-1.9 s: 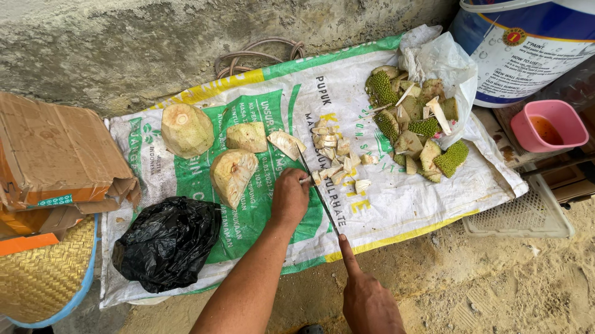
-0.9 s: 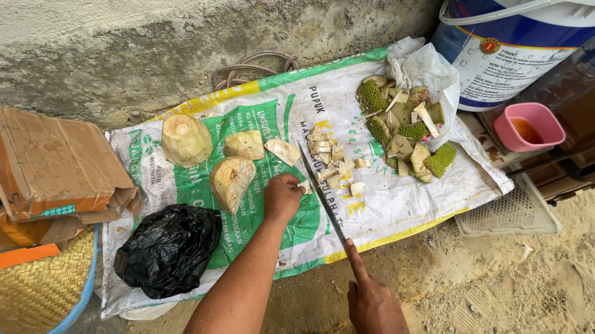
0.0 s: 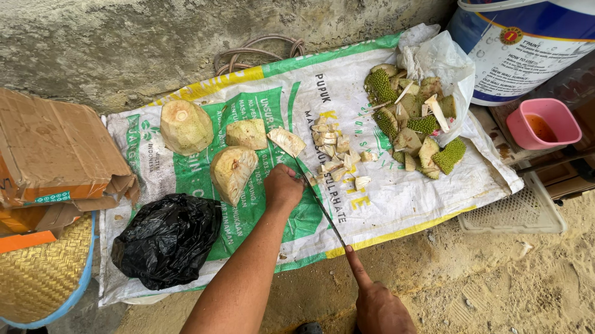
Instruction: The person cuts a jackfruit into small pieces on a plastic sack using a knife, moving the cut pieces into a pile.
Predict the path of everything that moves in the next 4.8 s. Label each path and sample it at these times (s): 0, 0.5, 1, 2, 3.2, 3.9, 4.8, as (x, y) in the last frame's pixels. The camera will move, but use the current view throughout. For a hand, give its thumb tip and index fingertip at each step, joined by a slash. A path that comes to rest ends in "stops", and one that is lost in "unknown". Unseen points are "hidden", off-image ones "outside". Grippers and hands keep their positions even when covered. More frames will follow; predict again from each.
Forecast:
long knife: (324, 211) (342, 208) (390, 191) (349, 208) (319, 212) (317, 208) (321, 211)
flat pale jackfruit wedge: (286, 141) (286, 141) (286, 141) (289, 157) (297, 191) stops
left hand: (301, 180)/(293, 177) (300, 181)/(292, 176) (358, 187)/(315, 163) (281, 161)/(285, 152) (307, 208)/(291, 176) stops
right hand: (365, 301)/(357, 250) (370, 286)/(373, 234) (401, 264)/(417, 220) (376, 282)/(380, 234) (351, 289)/(352, 243) (366, 297)/(353, 242) (365, 296)/(357, 244)

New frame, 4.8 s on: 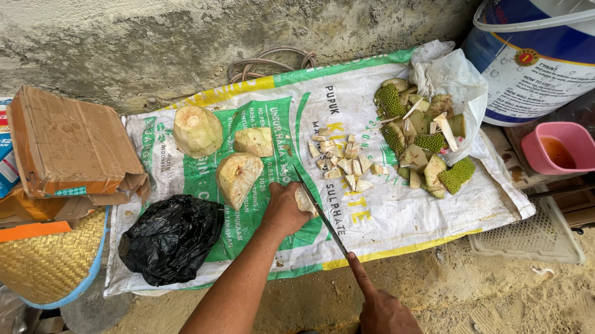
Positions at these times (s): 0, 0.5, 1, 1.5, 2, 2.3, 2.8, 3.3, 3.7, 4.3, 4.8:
long knife: (325, 220) (323, 219) (325, 218) (321, 210) (319, 214) (312, 204) (351, 208) (398, 205) (437, 191) (378, 207) (338, 209)
flat pale jackfruit wedge: (304, 200) (305, 202) (305, 199) (306, 196) (305, 198) (303, 200) (310, 203) (300, 194) (292, 187) (321, 198) (312, 200)
thin jackfruit core strip: hidden hidden hidden hidden hidden hidden hidden hidden (369, 145) (453, 114) (453, 114)
left hand: (309, 217)/(297, 184) (308, 216)/(294, 182) (309, 216)/(297, 183) (313, 214)/(299, 182) (311, 217)/(297, 186) (308, 216)/(295, 186) (313, 218)/(305, 181) (313, 195)/(314, 197) (387, 131)/(383, 136) (319, 198)/(324, 178) (303, 209)/(312, 193)
right hand: (363, 309)/(359, 255) (362, 316)/(352, 257) (379, 304)/(360, 250) (358, 295)/(350, 244) (361, 302)/(345, 250) (346, 283)/(339, 240) (369, 285)/(377, 242) (403, 281)/(422, 237) (428, 275)/(460, 230) (388, 292)/(406, 244) (356, 288)/(367, 246)

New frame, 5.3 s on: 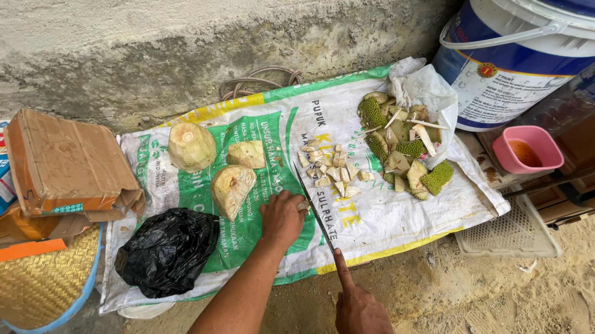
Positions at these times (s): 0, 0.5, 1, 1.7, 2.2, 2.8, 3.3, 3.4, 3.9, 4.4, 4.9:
long knife: (318, 218) (317, 220) (313, 217) (317, 219) (317, 209) (312, 218) (312, 221) (312, 221) (308, 212) (310, 216) (311, 207)
left hand: (303, 213)/(303, 200) (302, 211)/(301, 202) (300, 213)/(299, 203) (298, 212)/(297, 200) (296, 213)/(294, 203) (297, 210)/(297, 203) (296, 208)/(298, 202) (296, 209)/(299, 202) (297, 211)/(299, 207) (297, 210)/(293, 204) (292, 211)/(290, 202)
right hand: (340, 295)/(342, 251) (345, 301)/(343, 255) (348, 300)/(339, 255) (344, 301)/(342, 256) (344, 286)/(342, 243) (343, 301)/(339, 257) (343, 303)/(340, 255) (343, 300)/(338, 253) (336, 288)/(333, 250) (345, 296)/(338, 255) (340, 278)/(338, 234)

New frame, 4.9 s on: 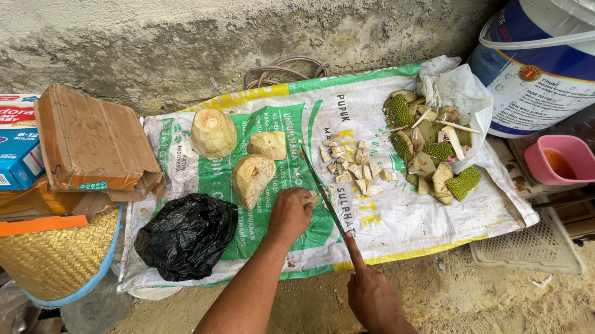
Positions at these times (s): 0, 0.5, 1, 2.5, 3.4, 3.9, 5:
long knife: (329, 204) (323, 220) (320, 216) (323, 217) (325, 213) (322, 225) (365, 197)
left hand: (309, 206)/(308, 197) (308, 204)/(308, 200) (305, 204)/(306, 199) (306, 203)/(308, 198) (307, 205)/(305, 195) (304, 203)/(303, 199) (338, 223)/(307, 176)
right hand: (354, 279)/(355, 234) (348, 301)/(348, 255) (351, 306)/(347, 256) (353, 305)/(352, 254) (353, 291)/(353, 251) (351, 305)/(349, 260) (375, 274)/(391, 227)

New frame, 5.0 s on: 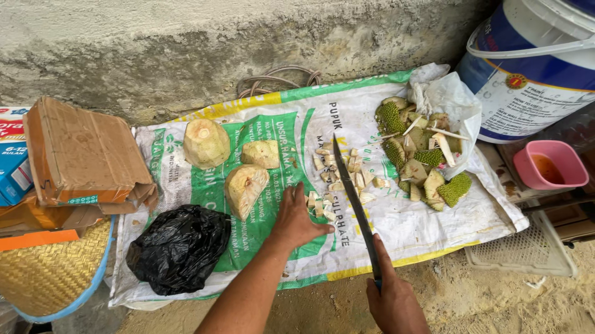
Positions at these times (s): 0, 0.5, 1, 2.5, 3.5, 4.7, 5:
long knife: (356, 204) (387, 202) (402, 209) (332, 214) (368, 227) (334, 218) (327, 221)
blocky peeled jackfruit chunk: (260, 154) (260, 154) (260, 154) (260, 154) (272, 149) (280, 208) (290, 200)
pile of chopped jackfruit pieces: (340, 176) (347, 171) (351, 166) (342, 172) stops
left hand: (330, 230)/(299, 184) (347, 201)/(325, 176) (344, 188)/(321, 157) (246, 175)/(239, 167) (284, 161)/(248, 133) (279, 204)/(285, 185) (303, 219)/(278, 182)
right hand: (367, 281)/(382, 233) (400, 278)/(413, 230) (420, 283)/(427, 239) (354, 293)/(358, 239) (381, 310)/(391, 263) (354, 294)/(359, 236) (351, 298)/(355, 243)

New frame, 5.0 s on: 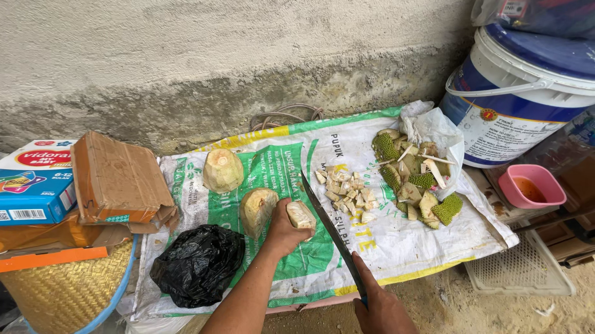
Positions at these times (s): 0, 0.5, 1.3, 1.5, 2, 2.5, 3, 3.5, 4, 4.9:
long knife: (334, 233) (334, 229) (336, 229) (330, 233) (330, 222) (325, 225) (325, 226) (321, 224) (329, 220) (318, 221)
blocky peeled jackfruit chunk: (300, 216) (309, 215) (306, 225) (307, 228) (311, 227) (311, 226) (310, 224) (308, 221) (312, 221) (300, 218)
left hand: (313, 232)/(290, 201) (310, 210)/(306, 222) (288, 241)/(301, 207) (318, 245)/(299, 210) (313, 233)/(308, 220) (312, 230)/(314, 221) (314, 222)/(311, 218) (314, 223)/(311, 218) (315, 220)/(312, 213) (299, 213)/(281, 206)
right hand: (358, 301)/(359, 251) (354, 297)/(358, 250) (357, 297)/(360, 250) (354, 302)/(355, 255) (355, 292)/(357, 251) (355, 296)/(349, 252) (360, 300)/(352, 257) (357, 295)/(349, 253) (355, 279)/(351, 240) (338, 286)/(341, 245)

